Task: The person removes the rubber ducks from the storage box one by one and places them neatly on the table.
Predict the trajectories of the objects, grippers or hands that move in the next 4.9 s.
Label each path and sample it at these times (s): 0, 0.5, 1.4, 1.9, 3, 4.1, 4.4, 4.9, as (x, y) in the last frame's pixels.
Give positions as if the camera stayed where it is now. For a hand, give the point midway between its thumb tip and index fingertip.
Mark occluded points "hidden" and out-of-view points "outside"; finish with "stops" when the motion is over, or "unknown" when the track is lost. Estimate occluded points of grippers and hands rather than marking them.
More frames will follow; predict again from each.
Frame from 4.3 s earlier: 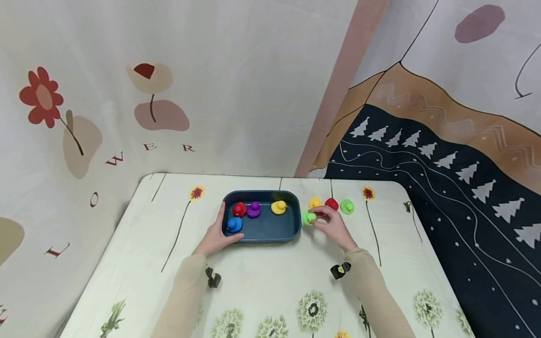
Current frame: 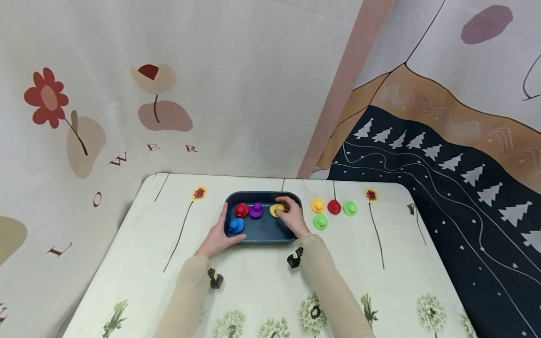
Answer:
yellow rubber duck: (276, 210) (267, 218) (268, 217) (273, 218) (301, 215) (329, 223) (334, 225) (336, 223)
right hand: (268, 206) (261, 217) (262, 217) (267, 218) (296, 217) (325, 224) (330, 225) (332, 222)

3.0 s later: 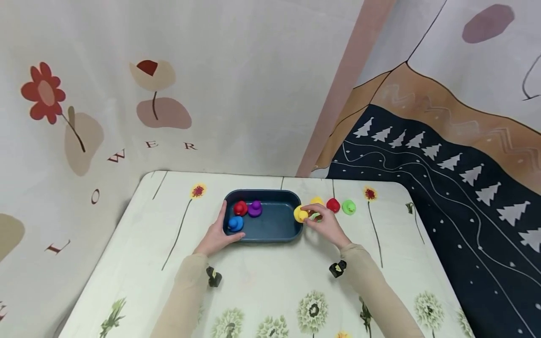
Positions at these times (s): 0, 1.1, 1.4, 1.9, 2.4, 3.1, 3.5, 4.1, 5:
yellow rubber duck: (300, 214) (329, 221) (333, 223) stops
right hand: (295, 215) (324, 223) (329, 224) (331, 221) (332, 220) (332, 213) (322, 214) (303, 218) (280, 220)

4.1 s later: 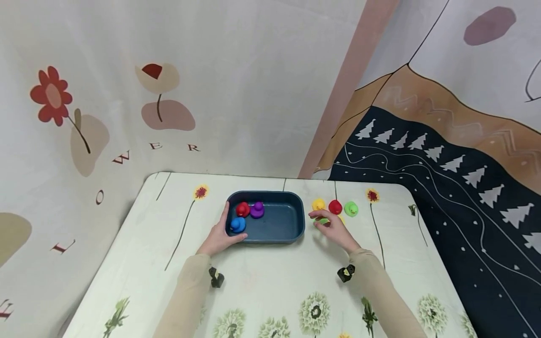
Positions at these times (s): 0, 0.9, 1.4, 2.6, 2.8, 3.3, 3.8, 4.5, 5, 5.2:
red rubber duck: (243, 209) (243, 209) (243, 209) (243, 209) (241, 210) (242, 210) (238, 218) (249, 219) (253, 222) (255, 223)
right hand: (305, 219) (282, 221) (263, 223) (236, 213) (235, 210) (232, 211) (229, 218) (240, 219) (244, 222) (246, 223)

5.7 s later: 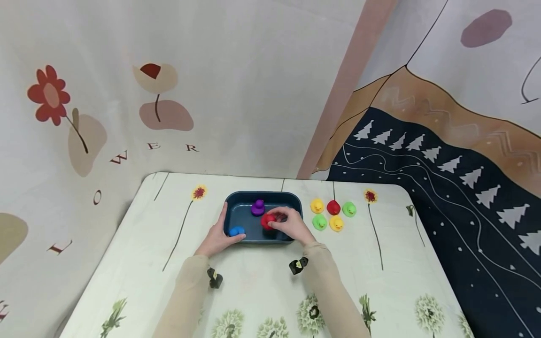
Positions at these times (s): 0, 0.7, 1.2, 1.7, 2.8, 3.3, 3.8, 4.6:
red rubber duck: (268, 222) (296, 218) (319, 217) (336, 218) (353, 225) stops
right hand: (260, 220) (290, 215) (315, 214) (332, 216) (349, 223) (349, 225) (349, 220) (324, 221)

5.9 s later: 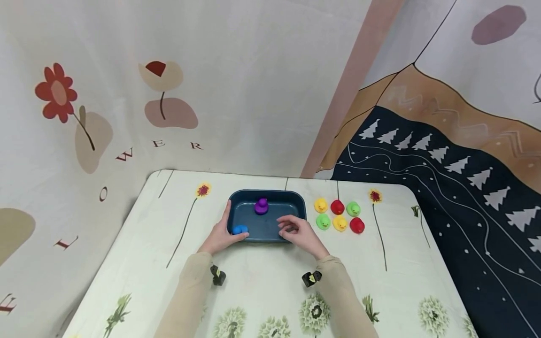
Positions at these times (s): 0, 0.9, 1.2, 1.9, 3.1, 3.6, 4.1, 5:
blue rubber duck: (240, 230) (240, 230) (238, 230) (238, 230) (251, 227) (279, 230) (305, 230) (327, 238)
right hand: (271, 228) (240, 230) (236, 230) (230, 232) (244, 227) (273, 230) (302, 231) (323, 237)

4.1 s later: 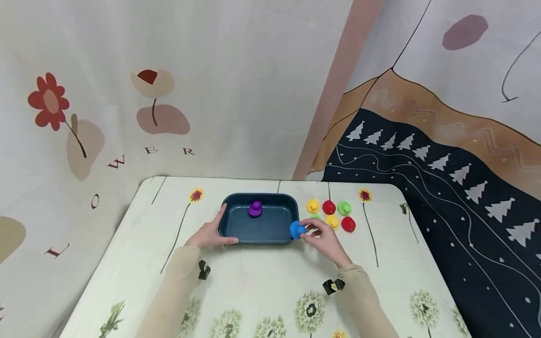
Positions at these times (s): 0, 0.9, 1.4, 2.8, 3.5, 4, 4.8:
blue rubber duck: (297, 229) (319, 236) (320, 238) (320, 239) (320, 239) (320, 239) hidden
right hand: (294, 230) (315, 236) (314, 239) (309, 225) (283, 223) (271, 219) (254, 207)

